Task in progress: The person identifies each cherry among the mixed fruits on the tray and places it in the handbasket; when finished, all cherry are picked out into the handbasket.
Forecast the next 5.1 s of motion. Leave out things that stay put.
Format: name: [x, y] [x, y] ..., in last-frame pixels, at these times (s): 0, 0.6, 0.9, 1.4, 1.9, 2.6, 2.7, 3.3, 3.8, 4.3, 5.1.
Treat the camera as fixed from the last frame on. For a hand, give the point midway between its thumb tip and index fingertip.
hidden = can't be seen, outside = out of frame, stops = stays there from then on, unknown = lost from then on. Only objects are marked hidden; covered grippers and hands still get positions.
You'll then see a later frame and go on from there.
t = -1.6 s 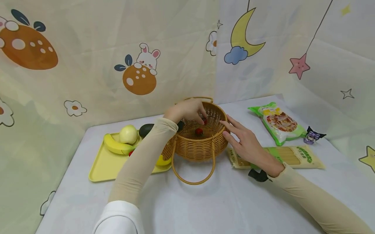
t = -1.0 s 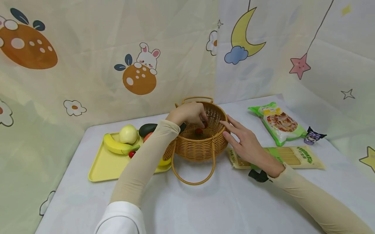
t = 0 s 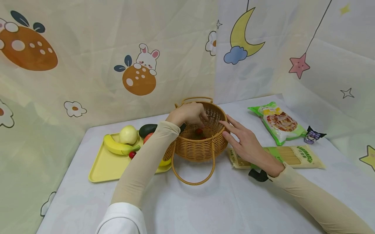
red cherry: hidden hidden hidden [134, 164] [134, 164] [134, 164] [134, 164] [134, 164] [133, 165] [133, 165] [126, 154]
left hand: [208, 125] [211, 121] [211, 114] [196, 107] [158, 120] [128, 158] [128, 162] [135, 165] [136, 167] [136, 167] [128, 157]

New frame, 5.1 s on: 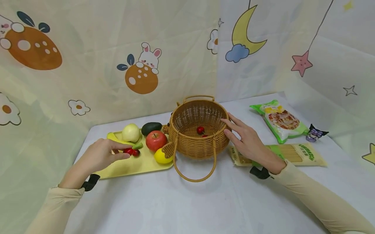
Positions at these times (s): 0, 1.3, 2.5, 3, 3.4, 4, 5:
red cherry: [129, 151] [182, 115] [206, 119] [207, 121] [208, 126] [210, 134] [210, 134]
left hand: [131, 154] [185, 116] [209, 121] [210, 123] [211, 122] [211, 122] [212, 116]

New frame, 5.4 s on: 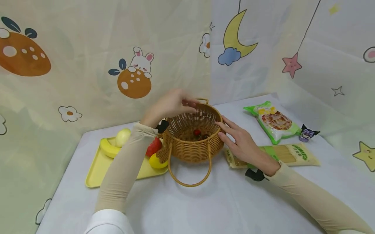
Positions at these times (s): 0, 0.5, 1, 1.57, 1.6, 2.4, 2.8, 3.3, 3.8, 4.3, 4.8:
red cherry: [128, 158] [128, 158] [128, 158] [128, 158] [128, 158] [130, 160] [130, 159] [130, 160] [130, 160] [132, 148] [144, 132]
left hand: [199, 108] [163, 129] [128, 157] [126, 160] [127, 160] [133, 160] [133, 159] [133, 160] [133, 160] [135, 151] [147, 135]

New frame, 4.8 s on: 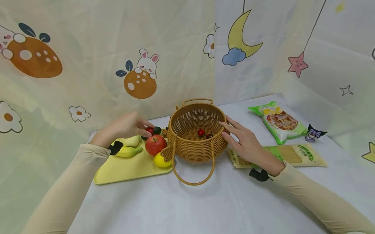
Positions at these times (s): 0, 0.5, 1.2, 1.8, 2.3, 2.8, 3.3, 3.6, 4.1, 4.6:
red cherry: [149, 131] [169, 120] [197, 115] [206, 121] [207, 122] [209, 127] [211, 132] stops
left hand: [152, 134] [172, 123] [201, 117] [211, 123] [211, 124] [211, 125] [211, 125] [211, 121] [194, 107] [160, 109]

